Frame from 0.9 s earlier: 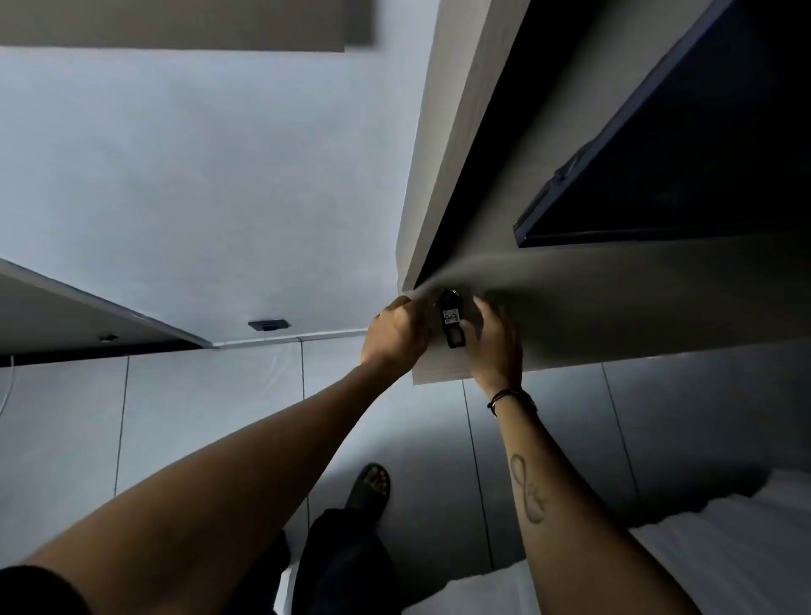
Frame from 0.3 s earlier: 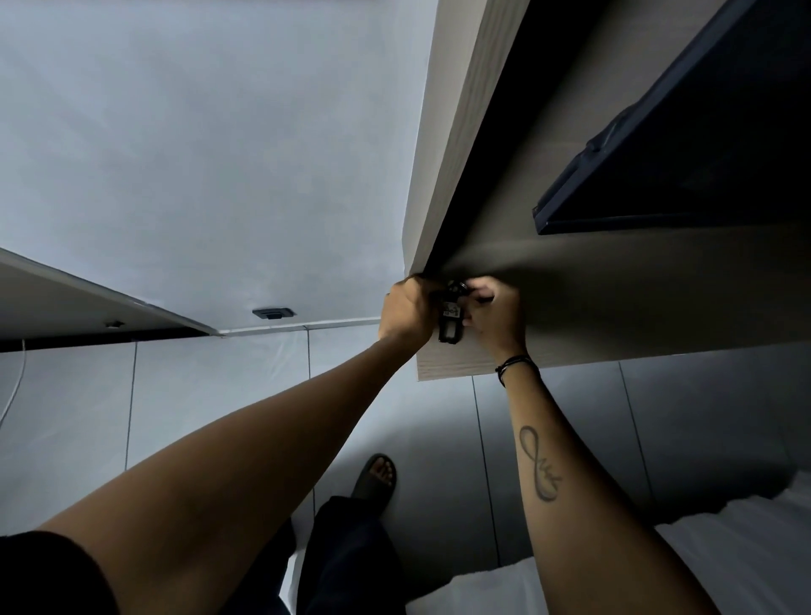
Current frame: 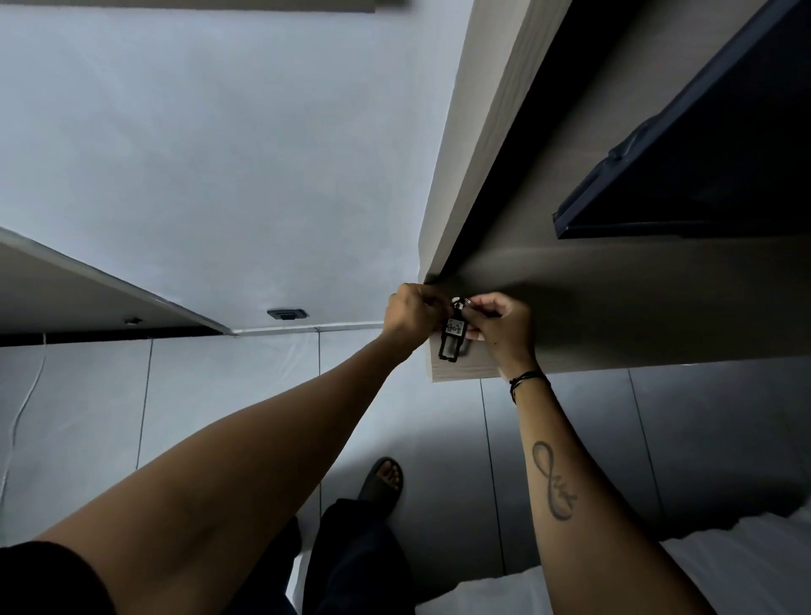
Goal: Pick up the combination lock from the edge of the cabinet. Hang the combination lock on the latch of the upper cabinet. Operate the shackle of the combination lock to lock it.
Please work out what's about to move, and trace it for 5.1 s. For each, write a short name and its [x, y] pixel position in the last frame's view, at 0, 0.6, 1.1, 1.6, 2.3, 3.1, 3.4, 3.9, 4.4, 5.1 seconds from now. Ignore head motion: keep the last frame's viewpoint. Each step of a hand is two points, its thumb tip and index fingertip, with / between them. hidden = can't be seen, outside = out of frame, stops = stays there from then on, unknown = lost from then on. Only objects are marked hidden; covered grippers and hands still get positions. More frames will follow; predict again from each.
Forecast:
black lock-shaped key fob with QR label: [454, 331] [306, 337] [6, 256] hidden hidden hidden hidden hidden hidden hidden
left hand: [438, 312]/[448, 314] [291, 321]/[288, 304] outside unknown
right hand: [465, 314]/[467, 309] [310, 312]/[313, 295] [2, 208]/[7, 181] unknown

